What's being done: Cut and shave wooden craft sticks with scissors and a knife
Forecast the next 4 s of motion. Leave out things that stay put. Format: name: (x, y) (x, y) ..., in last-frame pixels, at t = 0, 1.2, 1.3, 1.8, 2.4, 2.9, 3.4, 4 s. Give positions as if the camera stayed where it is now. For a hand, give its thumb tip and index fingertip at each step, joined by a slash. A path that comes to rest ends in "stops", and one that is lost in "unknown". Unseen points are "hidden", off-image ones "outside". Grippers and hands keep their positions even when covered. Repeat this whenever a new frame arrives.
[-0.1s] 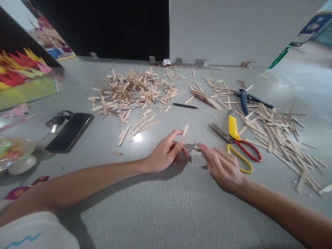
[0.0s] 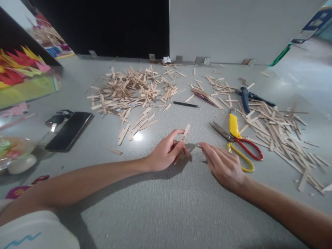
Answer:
wooden craft stick: (185, 134) (186, 139) (186, 139) (186, 139) (185, 137) (178, 134) stops
slim gold and black craft knife: (199, 146) (196, 148) (196, 148) (196, 147) (194, 145) (187, 140) (186, 140) (182, 140)
left hand: (189, 141)/(189, 137) (185, 151)/(187, 140) (185, 151)/(187, 140) (184, 150)/(187, 141) (185, 148)/(188, 143) (178, 143)/(181, 130) stops
right hand: (208, 152)/(198, 141) (204, 155)/(199, 143) (204, 154)/(200, 142) (203, 154)/(196, 144) (206, 147)/(202, 147) (195, 140)/(195, 145) (194, 138)/(193, 142) (196, 139)/(191, 141)

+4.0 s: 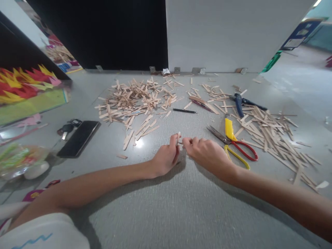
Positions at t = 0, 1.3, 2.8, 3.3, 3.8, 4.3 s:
slim gold and black craft knife: (182, 144) (181, 145) (190, 146) (192, 146) (195, 148) (193, 146)
right hand: (195, 143)/(191, 145) (194, 145)/(189, 148) (204, 148)/(192, 148) (208, 153)/(193, 143) (213, 151)/(206, 155) (200, 145)/(193, 146)

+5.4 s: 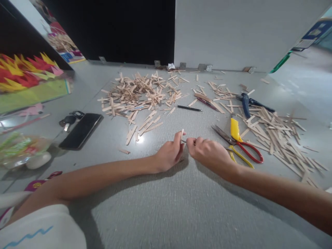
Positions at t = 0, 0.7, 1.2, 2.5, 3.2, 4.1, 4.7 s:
slim gold and black craft knife: (186, 142) (185, 142) (186, 145) (184, 142) (186, 143) (204, 124) (217, 113)
left hand: (184, 145)/(186, 134) (183, 145)/(186, 132) (183, 145)/(186, 133) (181, 145)/(184, 132) (183, 146)/(187, 132) (184, 138)/(187, 130) (188, 155)/(191, 119)
right hand: (198, 140)/(197, 147) (196, 143)/(194, 146) (199, 143)/(195, 148) (196, 142)/(192, 146) (200, 144)/(195, 148) (211, 129)/(206, 130) (207, 105)/(207, 105)

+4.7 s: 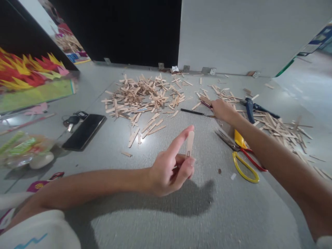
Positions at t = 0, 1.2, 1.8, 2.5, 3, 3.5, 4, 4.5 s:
wooden craft stick: (190, 145) (187, 137) (186, 140) (188, 142) (188, 141) (188, 142) (185, 140) (183, 139)
maroon craft knife: (207, 104) (281, 146) (216, 146) (202, 149) (201, 149) (200, 149) (193, 147) (190, 145)
left hand: (192, 162)/(197, 126) (190, 151)/(191, 124) (192, 146)/(189, 142) (192, 149)/(193, 142) (191, 149)/(193, 141) (190, 149)/(192, 141) (186, 148)/(187, 140) (184, 147)/(185, 140)
right hand: (211, 109)/(209, 108) (237, 130)/(257, 135) (211, 146)/(209, 143) (203, 153)/(203, 157) (211, 153)/(204, 157) (214, 153)/(205, 158) (202, 145)/(199, 150) (199, 143)/(196, 147)

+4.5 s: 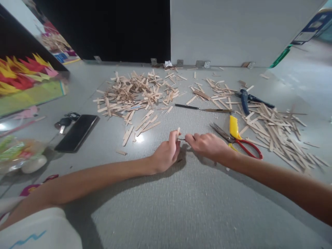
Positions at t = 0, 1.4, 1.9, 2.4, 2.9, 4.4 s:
wooden craft stick: (178, 135) (177, 133) (189, 134) (182, 135) (182, 131) (183, 136)
maroon craft knife: (185, 140) (183, 138) (195, 136) (197, 135) (203, 140) (192, 142)
left hand: (180, 142)/(181, 135) (180, 141)/(180, 131) (185, 143)/(187, 129) (184, 138)/(187, 128) (185, 140)/(188, 133) (184, 146)/(186, 132)
right hand: (195, 138)/(192, 142) (197, 139)/(191, 142) (196, 136)/(194, 141) (201, 135)/(193, 133) (213, 144)/(200, 138) (204, 143)/(201, 150)

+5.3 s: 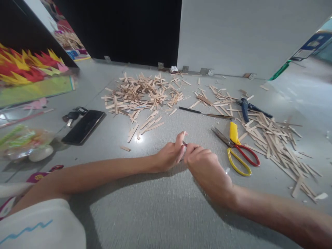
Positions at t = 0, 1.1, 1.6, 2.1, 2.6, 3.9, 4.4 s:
wooden craft stick: (184, 138) (187, 137) (192, 140) (178, 133) (200, 142) (197, 137) (198, 134)
maroon craft knife: (186, 145) (197, 144) (198, 150) (206, 152) hidden (206, 150) (206, 150)
left hand: (186, 148)/(188, 134) (188, 146)/(191, 134) (189, 145)/(186, 129) (181, 137)/(178, 125) (198, 148)/(195, 161) (196, 146)/(197, 151) (192, 140)/(192, 143)
right hand: (200, 149)/(199, 157) (212, 152)/(203, 153) (213, 161)/(205, 162) (222, 165)/(210, 164) (199, 132)/(194, 142) (232, 112)/(226, 116) (209, 144)/(213, 146)

